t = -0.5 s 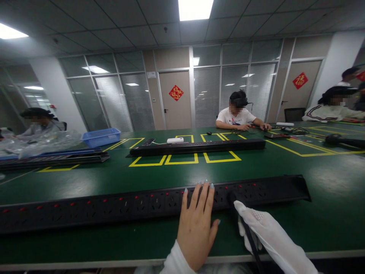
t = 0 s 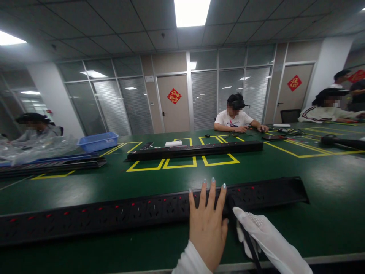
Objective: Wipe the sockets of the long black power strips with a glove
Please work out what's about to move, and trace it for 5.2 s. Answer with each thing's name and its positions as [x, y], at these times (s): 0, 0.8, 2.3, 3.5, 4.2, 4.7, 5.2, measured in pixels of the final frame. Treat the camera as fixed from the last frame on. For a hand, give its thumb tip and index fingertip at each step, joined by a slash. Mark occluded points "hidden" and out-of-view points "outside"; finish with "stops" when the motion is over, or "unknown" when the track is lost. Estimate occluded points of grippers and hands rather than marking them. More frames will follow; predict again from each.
left hand: [228, 215]/[226, 186] [230, 217]/[227, 189] [234, 220]/[227, 190] [234, 219]/[227, 190] unknown

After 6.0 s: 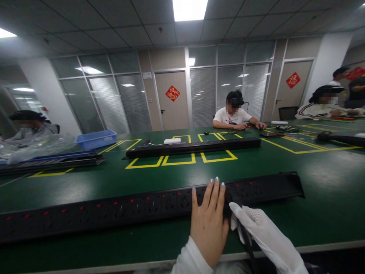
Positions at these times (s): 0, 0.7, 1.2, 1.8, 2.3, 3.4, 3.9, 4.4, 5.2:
black power plug with cord: [229, 198] [231, 199] [238, 205] [254, 194] [251, 194] [244, 199] stops
right hand: [228, 203]/[235, 229] [226, 207]/[238, 228] [241, 207]/[247, 238] [257, 192]/[264, 223] [251, 196]/[260, 226] [245, 199]/[256, 228] [247, 198]/[252, 226] [244, 199]/[252, 225] [246, 195]/[249, 223]

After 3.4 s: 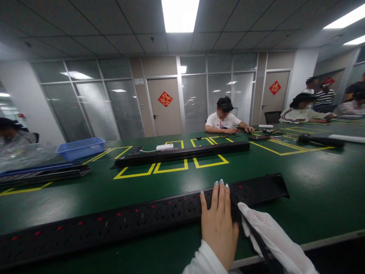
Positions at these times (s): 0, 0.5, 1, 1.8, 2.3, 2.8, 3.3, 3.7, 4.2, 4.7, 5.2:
right hand: [236, 201]/[247, 230] [238, 200]/[243, 228] [235, 202]/[243, 227] [236, 198]/[240, 225] [234, 199]/[241, 220] stops

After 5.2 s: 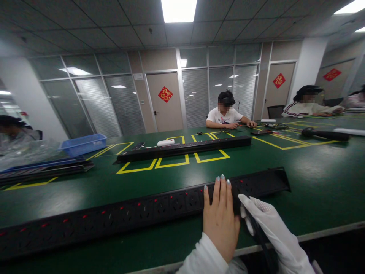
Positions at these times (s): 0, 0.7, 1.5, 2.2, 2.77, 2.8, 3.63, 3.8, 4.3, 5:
black power plug with cord: [236, 196] [247, 190] [252, 190] [248, 189] stops
right hand: [236, 193]/[242, 215] [248, 189]/[250, 211] [258, 186]/[259, 210] [253, 186]/[255, 210] [251, 191]/[250, 206] [251, 192]/[250, 206] [251, 190]/[250, 209] stops

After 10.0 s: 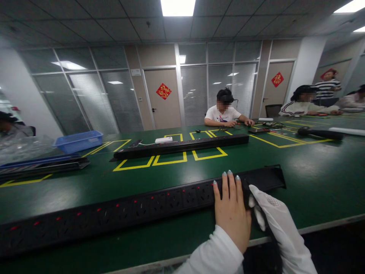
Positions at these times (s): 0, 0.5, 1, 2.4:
black power plug with cord: [245, 186] [246, 185] [245, 185] [269, 187]
right hand: [251, 184]/[251, 205] [250, 184]/[249, 204] [251, 184]/[250, 204] [275, 188]/[265, 205]

